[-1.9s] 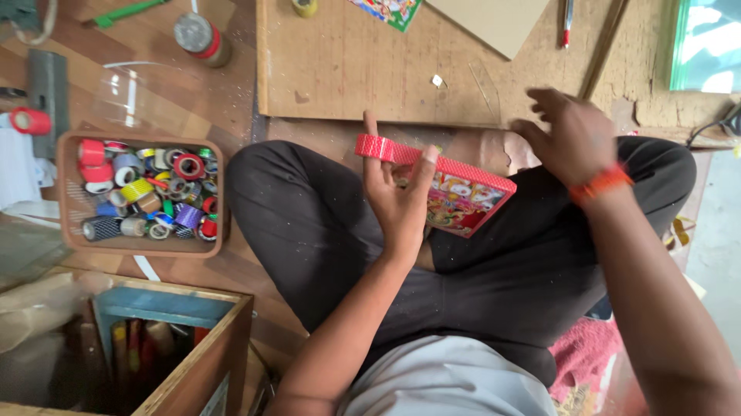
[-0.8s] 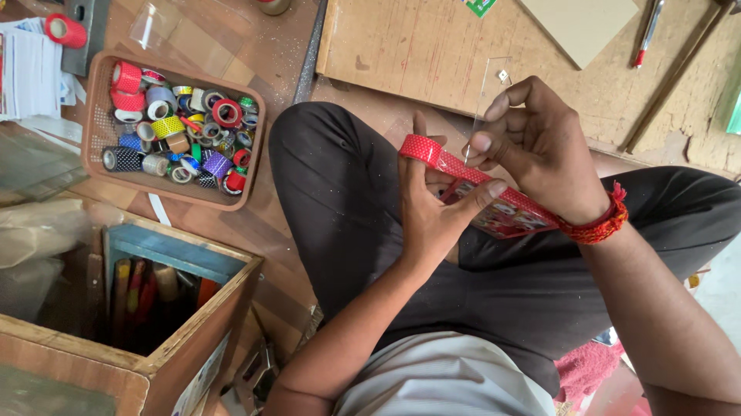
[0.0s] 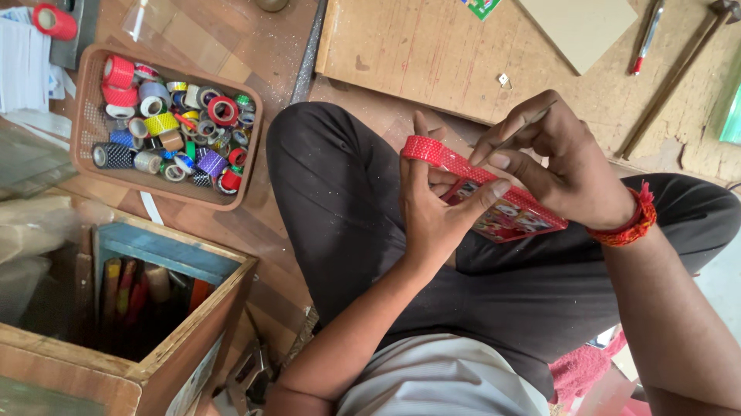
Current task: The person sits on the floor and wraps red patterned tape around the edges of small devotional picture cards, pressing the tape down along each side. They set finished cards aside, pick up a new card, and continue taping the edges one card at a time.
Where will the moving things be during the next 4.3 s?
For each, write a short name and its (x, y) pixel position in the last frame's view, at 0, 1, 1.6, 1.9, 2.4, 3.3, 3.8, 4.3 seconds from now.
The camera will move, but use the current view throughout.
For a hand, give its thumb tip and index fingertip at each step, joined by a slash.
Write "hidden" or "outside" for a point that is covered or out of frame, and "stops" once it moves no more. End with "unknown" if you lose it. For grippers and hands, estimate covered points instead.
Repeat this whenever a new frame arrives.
red-edged devotional picture card: (505, 209) (513, 209) (529, 220) (530, 222) (518, 211) (603, 243) (489, 202) (537, 217)
red patterned tape roll: (424, 150) (439, 155) (476, 155) (444, 169) (405, 154) (468, 158) (390, 131) (383, 99)
small clear glass piece: (519, 129) hidden (530, 93) (530, 93) (530, 93) (530, 93) hidden hidden
left hand: (502, 185)/(422, 118) (511, 193)/(425, 125) (507, 215)/(466, 119) (516, 217)/(424, 134) (463, 187)/(389, 128) (521, 225)/(448, 122) (437, 147)/(391, 121) (397, 104)/(405, 60)
right hand: (496, 157)/(507, 134) (570, 190)/(570, 161) (508, 231)/(499, 199) (526, 235)/(516, 199) (578, 271)/(581, 257) (531, 271)/(509, 248) (471, 239)/(483, 221) (547, 272)/(548, 230)

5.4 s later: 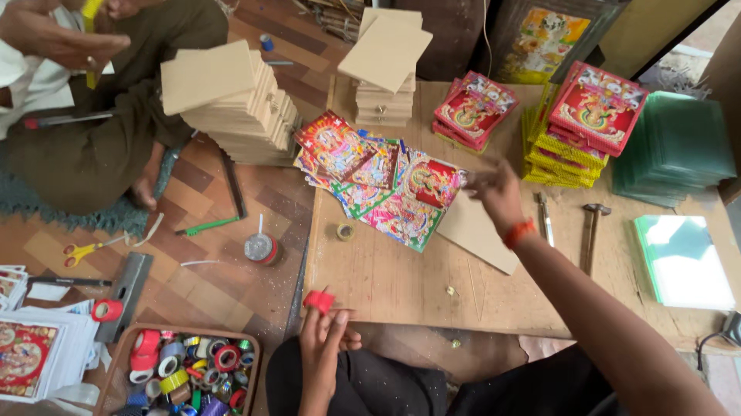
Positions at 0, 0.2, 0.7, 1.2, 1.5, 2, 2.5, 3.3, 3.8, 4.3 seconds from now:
red patterned tape roll: (318, 300) (339, 266) (334, 251) stops
plain tan backing board: (477, 231) (477, 231) (477, 231) (487, 231) (478, 230) (417, 252) (408, 271) (410, 272) (413, 280) (413, 280)
small metal hanger clip: (450, 290) (450, 290) (450, 290) (450, 290) (450, 290) (460, 298) (469, 305) (431, 324) hidden hidden
left hand: (341, 314)/(335, 296) (365, 286)/(341, 272) (384, 268)/(370, 250) (451, 239)/(449, 209) (450, 227)/(436, 201) (401, 280)/(401, 269) (420, 324)/(417, 314) (425, 329)/(423, 320) (389, 317)/(386, 303) (427, 316)/(425, 305)
right hand: (467, 169)/(476, 151) (471, 277)/(460, 252) (471, 300)/(459, 277) (496, 274)/(500, 252) (485, 250)/(497, 220) (443, 299)/(438, 295) (467, 299)/(468, 292) (441, 328)/(439, 318) (416, 357)/(407, 340) (427, 349)/(425, 329)

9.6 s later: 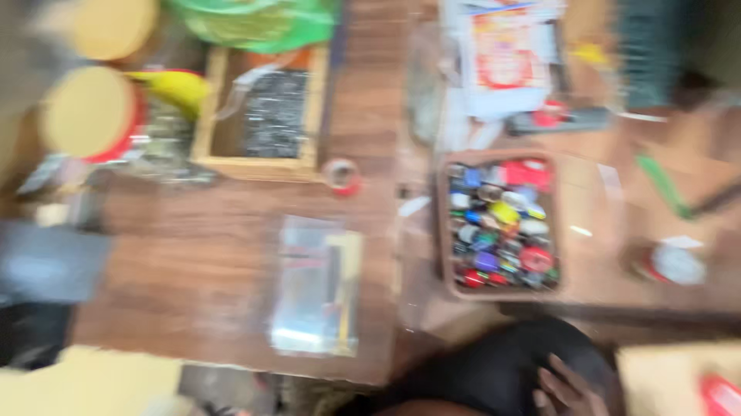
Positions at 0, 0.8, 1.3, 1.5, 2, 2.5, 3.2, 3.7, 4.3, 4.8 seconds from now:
plain tan backing board: hidden outside outside outside (227, 356) (195, 323) hidden hidden hidden hidden
left hand: outside outside outside outside (157, 274)/(143, 268) (374, 356)/(373, 338) outside outside outside outside
right hand: (534, 370)/(539, 351) outside outside outside (324, 358)/(329, 294) outside outside outside outside outside

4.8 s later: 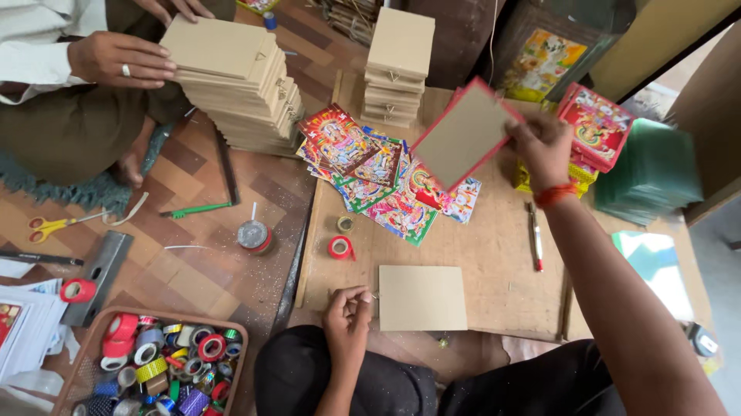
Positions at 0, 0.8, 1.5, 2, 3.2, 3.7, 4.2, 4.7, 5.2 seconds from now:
red-edged devotional picture card: (465, 134) (432, 200) (390, 254) (386, 260) (416, 268) (450, 187) (475, 119) stops
red-brown devotional picture print: (380, 162) (380, 162) (380, 162) (380, 162) (380, 162) (380, 162) (380, 162) (380, 162) (350, 153)
left hand: (367, 295)/(367, 291) (367, 282)/(377, 279) (355, 292)/(368, 296) (352, 294)/(362, 300) (375, 298)/(385, 309) (372, 296)/(380, 275) (378, 300)/(385, 281) (377, 297)/(380, 281) (371, 293)/(376, 278)
right hand: (509, 120)/(507, 124) (480, 170)/(461, 176) (429, 233)/(427, 208) (405, 297)/(411, 262) (442, 257)/(441, 230) (483, 182)/(483, 170) (478, 144)/(468, 130) (369, 189)/(379, 149) (364, 163)/(371, 162)

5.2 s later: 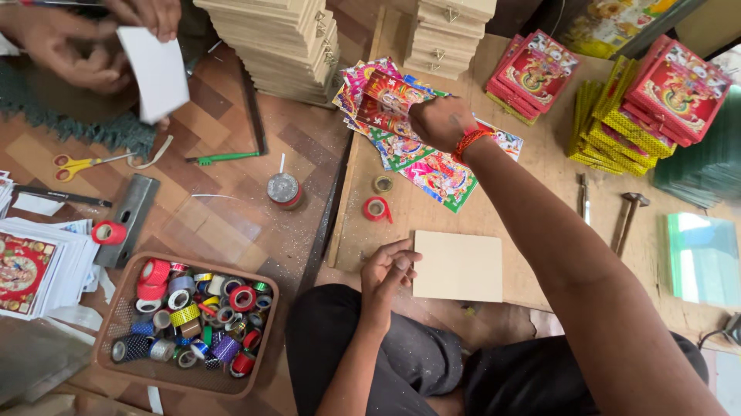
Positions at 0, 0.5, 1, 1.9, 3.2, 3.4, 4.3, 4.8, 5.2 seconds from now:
red-brown devotional picture print: (391, 104) (452, 265) (464, 271) (460, 266) (457, 268) (456, 267) (449, 265) stops
left hand: (405, 258)/(409, 242) (393, 259)/(384, 241) (421, 299)/(422, 273) (413, 296)/(411, 280) (409, 281)/(408, 269) (409, 282)/(405, 265) (404, 282)/(401, 266) (404, 278)/(403, 267) (392, 274)/(395, 248)
right hand: (404, 116)/(412, 116) (468, 292)/(462, 277) (482, 308)/(485, 285) (484, 304)/(487, 294) (478, 313)/(483, 305) (478, 314)/(481, 306) (479, 313)/(479, 304) (478, 319)/(487, 298) (641, 258)/(723, 239)

